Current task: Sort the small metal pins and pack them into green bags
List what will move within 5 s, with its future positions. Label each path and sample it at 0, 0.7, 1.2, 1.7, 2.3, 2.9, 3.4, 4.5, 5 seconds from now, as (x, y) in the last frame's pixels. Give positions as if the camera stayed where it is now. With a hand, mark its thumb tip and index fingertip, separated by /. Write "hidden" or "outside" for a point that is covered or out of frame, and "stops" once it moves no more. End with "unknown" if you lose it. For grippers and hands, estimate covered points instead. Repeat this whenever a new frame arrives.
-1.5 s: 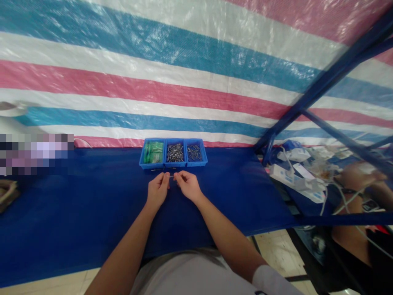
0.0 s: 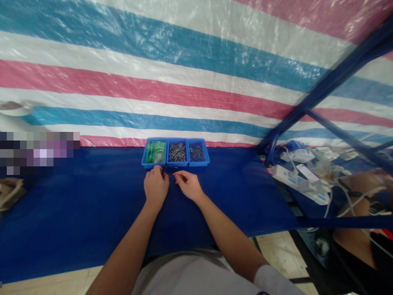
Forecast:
small metal pin: (165, 169) (167, 173) (176, 174) stops
left hand: (163, 173)/(163, 170) (164, 178)/(163, 176) (174, 177)/(172, 175) (173, 174)/(166, 173) (174, 173)/(168, 171) (171, 171)/(169, 169) (171, 171)/(171, 169) (172, 173)/(170, 169) (175, 174)/(170, 169)
right hand: (176, 176)/(172, 175) (177, 175)/(173, 174) (178, 172)/(177, 168) (179, 171)/(179, 172) (178, 173)/(178, 173) stops

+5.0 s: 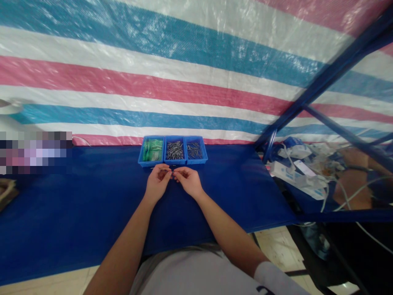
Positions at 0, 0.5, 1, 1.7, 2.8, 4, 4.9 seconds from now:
left hand: (172, 172)/(168, 167) (170, 171)/(168, 168) (173, 172)/(171, 170) (170, 170)/(170, 181) (173, 173)/(173, 173) stops

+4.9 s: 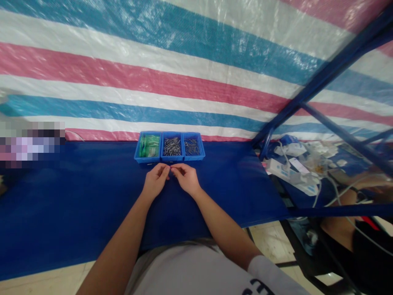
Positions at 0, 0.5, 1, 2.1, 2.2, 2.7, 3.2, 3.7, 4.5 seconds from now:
left hand: (169, 167)/(169, 172) (168, 167)/(167, 176) (169, 169)/(169, 172) (157, 162)/(161, 170) (153, 162)/(157, 166) (152, 164)/(153, 164) (153, 164)/(154, 164) (165, 168)/(165, 165) (168, 168)/(167, 166)
right hand: (172, 169)/(170, 167) (171, 170)/(168, 168) (172, 171)/(170, 169) (173, 163)/(170, 157) (172, 167)/(169, 166) (171, 173)/(166, 168) (170, 173)/(166, 171) (175, 170)/(170, 170) (174, 168)/(175, 165)

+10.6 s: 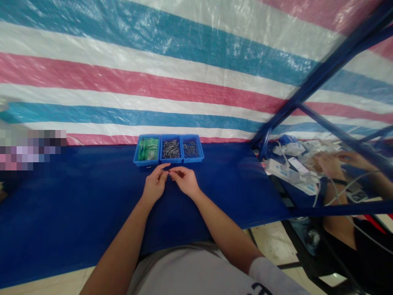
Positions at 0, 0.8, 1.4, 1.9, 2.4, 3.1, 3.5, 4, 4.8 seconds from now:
left hand: (167, 172)/(169, 164) (168, 172)/(168, 177) (169, 172)/(166, 166) (168, 172)/(165, 166) (166, 171)/(164, 165) (168, 173)/(166, 166) (169, 172)/(164, 165) (165, 169)/(163, 165) (153, 170)/(151, 169)

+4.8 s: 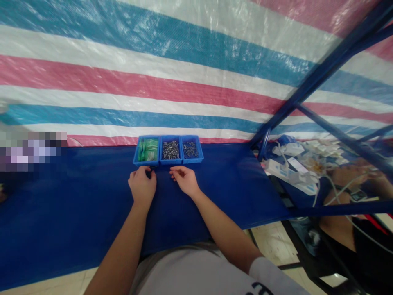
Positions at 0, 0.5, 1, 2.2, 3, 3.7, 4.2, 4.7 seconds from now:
left hand: (152, 171)/(150, 170) (159, 172)/(162, 166) (165, 172)/(164, 167) (167, 173)/(165, 165) (167, 173)/(164, 166) stops

